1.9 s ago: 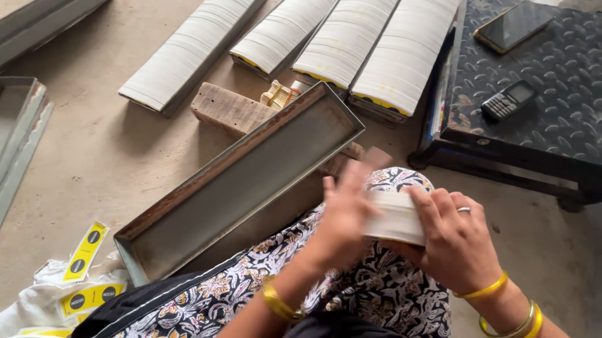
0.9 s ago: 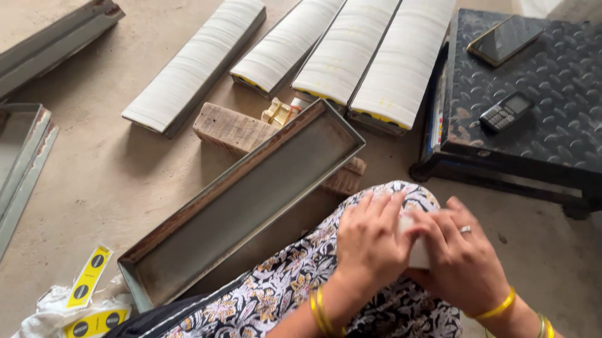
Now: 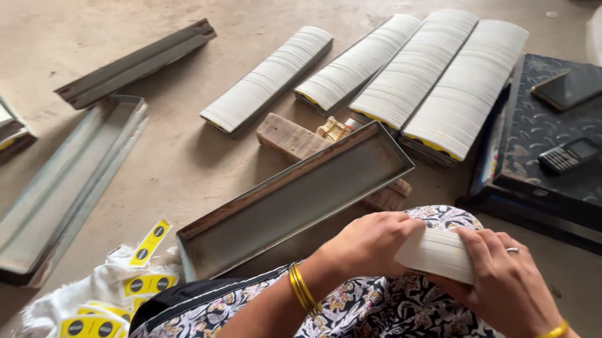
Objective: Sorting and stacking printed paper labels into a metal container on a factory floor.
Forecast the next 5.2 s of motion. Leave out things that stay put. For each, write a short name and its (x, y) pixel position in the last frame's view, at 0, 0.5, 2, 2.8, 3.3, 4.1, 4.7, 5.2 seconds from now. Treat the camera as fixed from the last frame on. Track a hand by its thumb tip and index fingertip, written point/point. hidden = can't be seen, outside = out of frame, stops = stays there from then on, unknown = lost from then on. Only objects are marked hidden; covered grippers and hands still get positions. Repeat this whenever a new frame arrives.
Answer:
stack of yellow printed paper labels: (437, 253) (334, 220) (193, 251) (189, 245) stops
stack of yellow printed paper labels: hidden (85, 323) (85, 323) (85, 323) (86, 325) (88, 325) (96, 329) (100, 335)
left hand: (404, 265)/(421, 228) (255, 203)/(246, 170) (189, 282)/(183, 232) outside/(47, 331) (65, 327)/(77, 303) (80, 315)/(90, 309) (70, 336)/(101, 302) (74, 336)/(100, 310)
right hand: (439, 276)/(463, 227) (336, 237)/(345, 197) (206, 268)/(200, 249) (203, 254)/(201, 237) (204, 256)/(200, 242) stops

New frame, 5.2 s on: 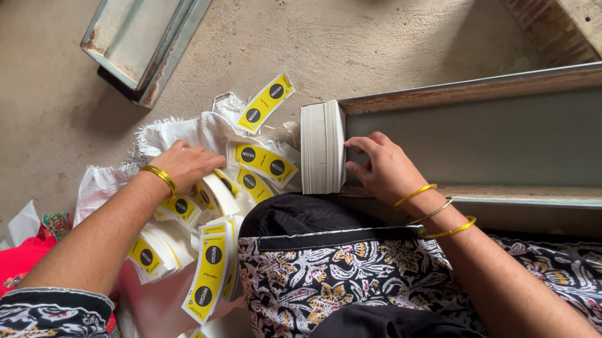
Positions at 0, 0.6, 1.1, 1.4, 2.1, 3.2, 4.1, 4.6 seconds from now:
stack of yellow printed paper labels: (216, 191) (318, 183) outside outside outside outside outside outside
left hand: (195, 185)/(218, 168) (261, 181)/(284, 147) outside outside outside outside outside unknown
right hand: (349, 167)/(347, 147) (419, 139)/(419, 100) outside outside outside outside outside outside

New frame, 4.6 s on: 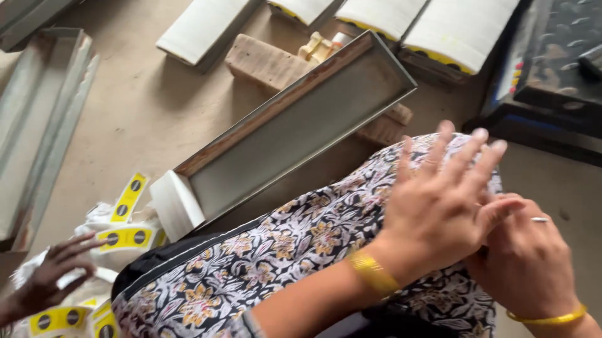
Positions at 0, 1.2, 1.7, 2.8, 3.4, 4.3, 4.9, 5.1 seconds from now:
stack of yellow printed paper labels: (470, 221) (469, 213) (472, 213) (184, 196) (183, 195) (183, 191) (188, 198) (188, 198)
left hand: (503, 201)/(490, 140) (413, 220)/(426, 160) (433, 220)/(447, 178) (171, 200)/(158, 190) (187, 229)/(175, 182) (179, 203)/(172, 194) (173, 208)/(158, 203) (178, 217)/(163, 198)
right hand: (465, 231)/(481, 195) (468, 234)/(503, 188) (481, 232)/(497, 187) (194, 205)/(198, 179) (204, 217)/(188, 175) (206, 208)/(185, 170) (202, 207)/(183, 177) (199, 210)/(184, 176)

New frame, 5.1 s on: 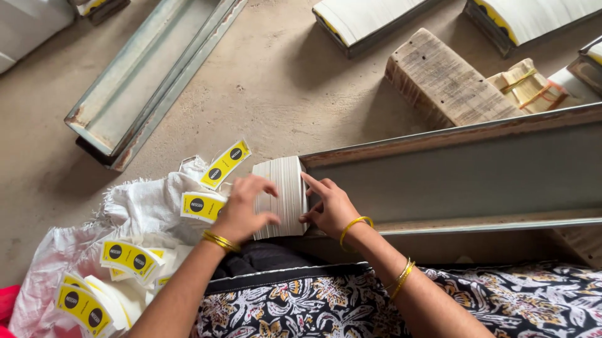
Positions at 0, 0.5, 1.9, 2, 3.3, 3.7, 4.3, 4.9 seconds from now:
stack of yellow printed paper labels: (207, 207) (207, 207) (219, 227) (219, 227) (205, 215) (247, 247) outside outside
left hand: (278, 219)/(271, 192) (274, 213)/(265, 193) (197, 251)/(212, 208) (199, 251)/(210, 213) (189, 230)/(195, 202) (246, 270)/(220, 234) outside outside
right hand: (302, 220)/(300, 175) (304, 223)/(299, 177) (307, 221)/(301, 177) (308, 221)/(301, 177) (315, 217)/(306, 177) (338, 196)/(327, 166) outside outside

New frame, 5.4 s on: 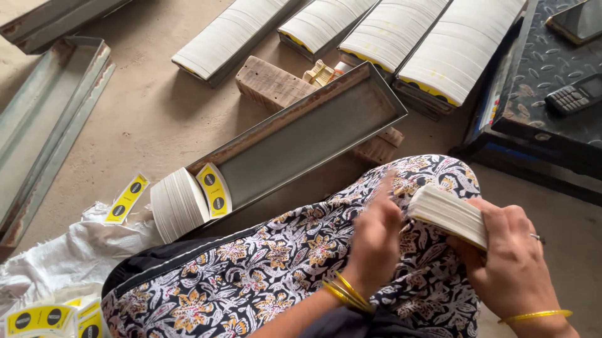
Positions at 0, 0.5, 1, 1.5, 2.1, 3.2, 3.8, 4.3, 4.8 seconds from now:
stack of yellow printed paper labels: (450, 217) (466, 221) (461, 232) (431, 211) (439, 215) (442, 210) (377, 199) (250, 174) (241, 180)
thin bunch of yellow labels: (214, 191) (214, 191) (214, 191) (214, 191) (214, 191) (214, 191) (214, 191) (207, 192) (200, 192)
left hand: (417, 223)/(407, 170) (460, 185)/(446, 159) (460, 201)/(452, 165) (392, 198)/(398, 171) (396, 219)/(403, 185) (423, 221)/(440, 183) (338, 182)/(347, 149) (227, 206)/(225, 197) (224, 220)/(207, 194)
right hand: (454, 238)/(469, 201) outside/(561, 176) (489, 243)/(502, 167) (436, 232)/(453, 189) (437, 229)/(459, 191) (440, 226)/(473, 202) (388, 205)/(386, 165) (246, 173)/(260, 156) (237, 179)/(253, 165)

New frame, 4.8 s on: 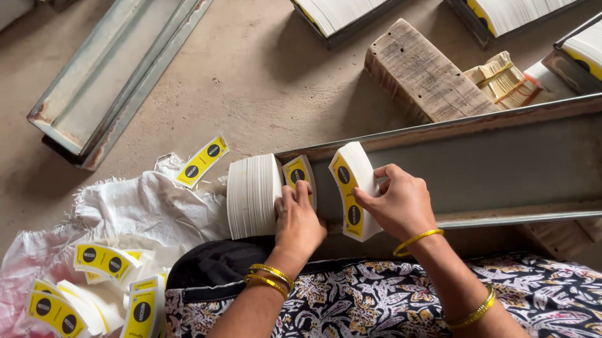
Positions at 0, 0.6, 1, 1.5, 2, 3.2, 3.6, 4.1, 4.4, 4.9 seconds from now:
stack of yellow printed paper labels: (356, 191) (343, 187) (303, 189) (295, 191) stops
thin bunch of yellow labels: (300, 186) (286, 179) hidden hidden hidden hidden hidden hidden hidden hidden
left hand: (317, 226)/(307, 190) (293, 205)/(292, 195) (284, 212)/(277, 199) (288, 239)/(280, 180) (297, 244)/(279, 181) (301, 235)/(309, 184) (279, 232)/(273, 174) (276, 235)/(276, 171) (278, 238)/(269, 174) (266, 224)/(252, 185)
right hand: (355, 193)/(376, 177) (340, 190)/(363, 174) (293, 193)/(315, 176) (302, 214)/(304, 166) (305, 210)/(300, 166) (306, 212)/(303, 164) (301, 214)/(299, 165) (299, 215)/(297, 165) (302, 215)/(299, 167) (307, 226)/(298, 172)

